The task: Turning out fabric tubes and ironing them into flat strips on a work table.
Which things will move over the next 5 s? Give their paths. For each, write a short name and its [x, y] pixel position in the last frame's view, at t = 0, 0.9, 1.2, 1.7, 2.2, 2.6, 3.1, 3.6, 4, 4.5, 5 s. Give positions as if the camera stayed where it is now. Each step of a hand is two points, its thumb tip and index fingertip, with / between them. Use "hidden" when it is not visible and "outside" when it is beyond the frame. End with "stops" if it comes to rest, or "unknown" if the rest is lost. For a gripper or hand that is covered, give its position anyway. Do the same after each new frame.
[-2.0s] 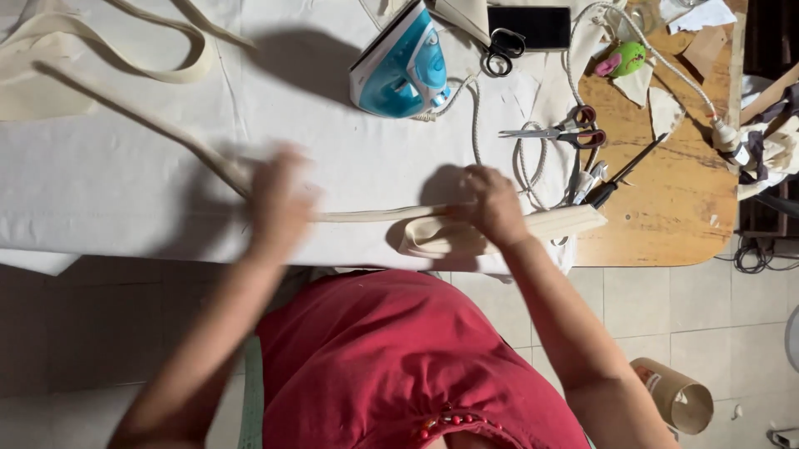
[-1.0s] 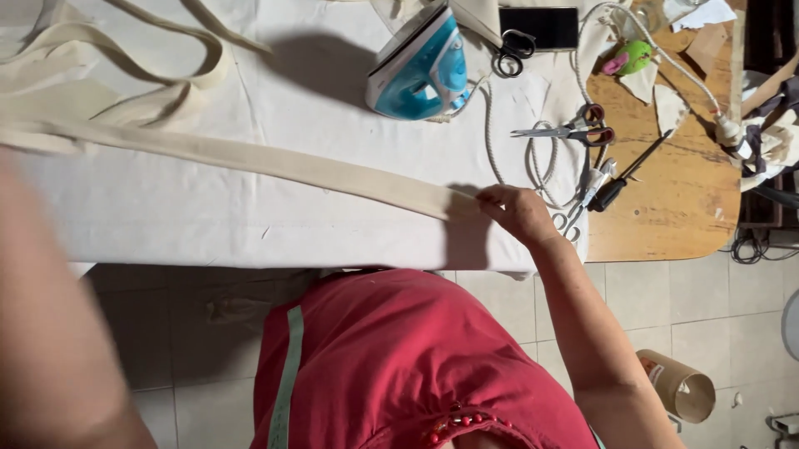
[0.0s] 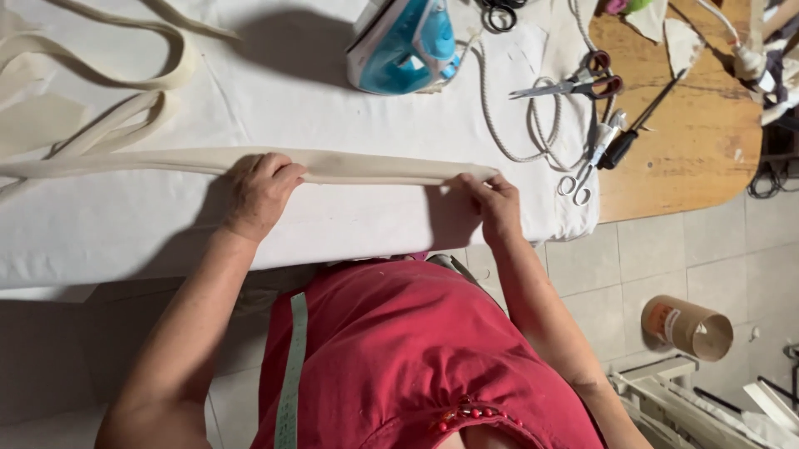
long cream fabric strip: [212, 160] [238, 203] [182, 191] [200, 192] [234, 198] [238, 197] [241, 198] [235, 198] [231, 203] [239, 214] [259, 213]
left hand: [304, 176]/[298, 175] [264, 180]/[245, 180] [289, 209]/[275, 184] [280, 181]/[280, 170] [399, 237]/[389, 199] [362, 235]/[352, 196] [330, 202]/[323, 194] [332, 197]/[319, 199] [327, 194]/[312, 193] [347, 200]/[334, 188] [432, 243]/[446, 196]
right hand: [464, 176]/[473, 180] [480, 161]/[479, 169] [465, 176]/[473, 161] [465, 182]/[484, 160] [405, 236]/[397, 196] [462, 208]/[472, 167] [480, 170]/[490, 172] [474, 182]/[482, 170] [483, 174]/[492, 173] [475, 177]/[483, 164] [507, 195]/[507, 191]

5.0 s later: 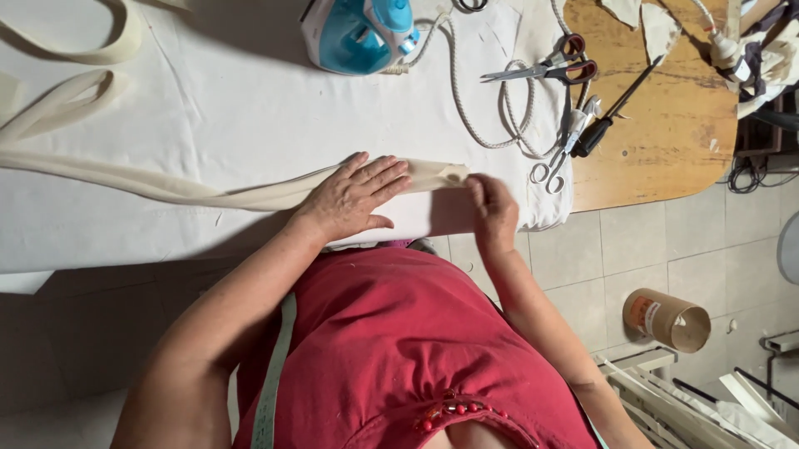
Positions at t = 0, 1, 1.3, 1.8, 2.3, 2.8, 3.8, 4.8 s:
long cream fabric strip: [206, 196] [226, 191] [215, 193] [216, 195] [248, 194] [252, 194] [149, 210] [195, 211]
blue and white steam iron: [358, 31] [358, 31] [358, 31] [390, 46] [512, 232] [486, 217] [431, 205] [346, 196]
left hand: [394, 229]/[408, 179] [409, 237]/[431, 192] [410, 241]/[403, 207] [404, 236]/[431, 197] [409, 235]/[424, 202] [414, 225]/[419, 198] [253, 191]/[219, 197] [206, 231]/[174, 218]
right hand: [472, 179]/[473, 175] [419, 231]/[434, 175] [442, 184]/[458, 145] [400, 67]/[414, 49] [504, 245]/[539, 234] [480, 220]/[511, 214] [430, 191]/[448, 209] [346, 191]/[348, 193]

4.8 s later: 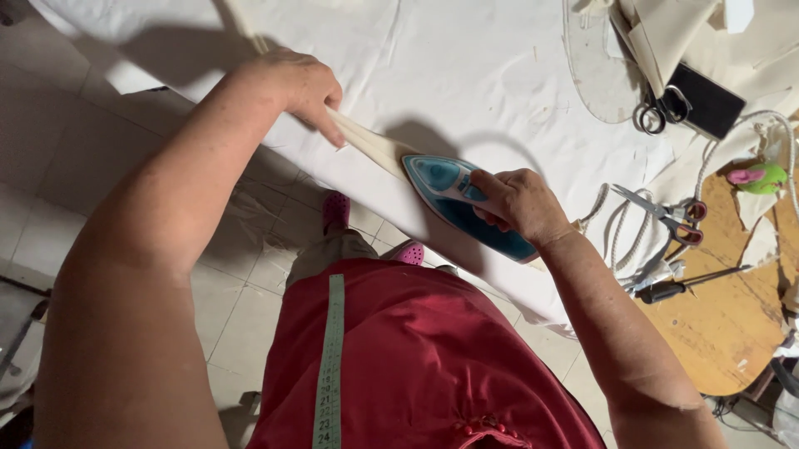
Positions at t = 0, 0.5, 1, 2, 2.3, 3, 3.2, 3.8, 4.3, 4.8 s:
long cream fabric strip: [343, 127] [283, 100] [231, 58] [243, 62] [232, 61] [264, 61] [245, 40] [274, 68] [298, 84] [300, 87]
blue and white steam iron: [468, 202] [439, 184] [419, 170] [423, 167] [405, 159] [382, 146] [359, 127] [426, 175] [480, 220] [507, 245]
left hand: [342, 149]/[319, 121] [325, 105]/[271, 88] [318, 128]/[308, 109] [328, 118]/[327, 104] [318, 113]/[314, 101] [264, 68]/[241, 51] [231, 35]/[199, 12] [342, 127]/[343, 116] [356, 147]/[355, 120] [383, 135]/[367, 124]
right hand: [474, 198]/[474, 201] [447, 180]/[448, 183] [423, 164]/[421, 161] [429, 168]/[427, 157] [410, 152]/[406, 144] [392, 145]/[380, 129] [352, 84]/[375, 136] [437, 176]/[427, 149] [490, 223]/[485, 218] [525, 256]/[521, 252]

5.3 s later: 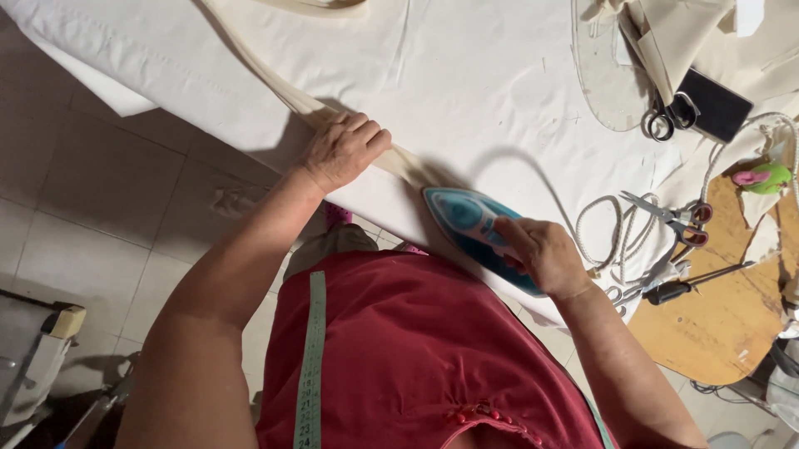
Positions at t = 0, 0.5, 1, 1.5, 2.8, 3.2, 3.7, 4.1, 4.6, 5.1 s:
long cream fabric strip: [310, 109] [285, 88] [286, 84] [299, 91] [434, 186] [432, 185] [431, 185] [436, 191] stops
blue and white steam iron: [484, 234] [484, 223] [528, 138] [547, 133] [547, 133] [547, 133] [547, 133] [564, 217] [584, 310] [560, 296]
left hand: [389, 139]/[376, 142] [341, 137]/[335, 135] [343, 145]/[338, 135] [346, 128]/[353, 130] [482, 273]/[507, 237] [485, 271]/[506, 230] [488, 273]/[505, 232] stops
right hand: [501, 213]/[505, 250] [496, 204]/[505, 248] [552, 99]/[560, 119] [542, 270]/[557, 268] [488, 286]/[515, 236] [505, 281]/[524, 236] [574, 237]/[604, 211] unknown

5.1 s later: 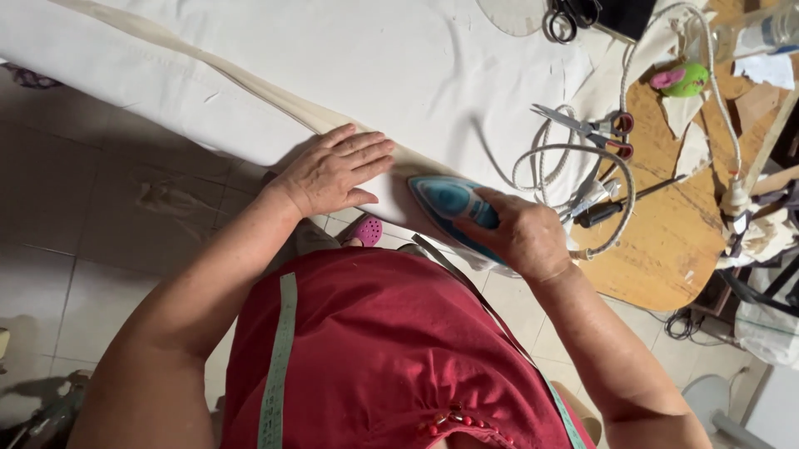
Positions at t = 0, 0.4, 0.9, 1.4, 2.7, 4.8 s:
long cream fabric strip: [312, 117] [305, 111] [252, 83] [233, 71] [188, 44] hidden
blue and white steam iron: [467, 218] [458, 205] [425, 179] [394, 163] [348, 130] [261, 78]
left hand: [382, 204]/[396, 159] [373, 194]/[386, 159] [314, 151]/[320, 124] [288, 125]/[286, 111] [259, 111]/[247, 96] unknown
right hand: [455, 228]/[473, 191] [447, 213]/[467, 177] [413, 187]/[431, 149] [382, 164]/[400, 128] [326, 125]/[348, 90] [225, 74]/[249, 32]

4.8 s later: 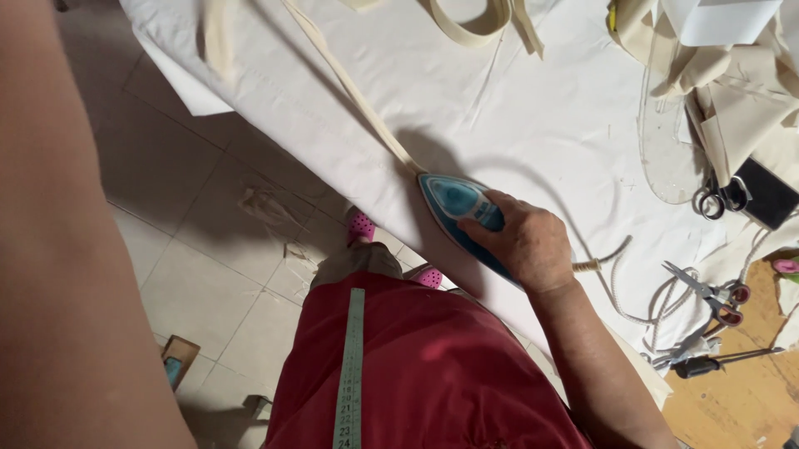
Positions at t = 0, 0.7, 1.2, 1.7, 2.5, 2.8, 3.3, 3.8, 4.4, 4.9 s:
long cream fabric strip: hidden [333, 76] [338, 92] [323, 85] [297, 70] [319, 93] [324, 97] [322, 97] [326, 102] [334, 103]
blue and white steam iron: [472, 221] [474, 223] [468, 219] [448, 203] [432, 195] [474, 228] [483, 225] [472, 229] [461, 211] [453, 204]
right hand: [462, 227]/[483, 194] [466, 233]/[488, 201] [460, 224]/[482, 193] [440, 209]/[463, 178] [424, 200]/[444, 170] [463, 237]/[487, 204] [479, 236]/[499, 200] [471, 244]/[487, 203] [454, 219]/[476, 186] [444, 212]/[467, 181]

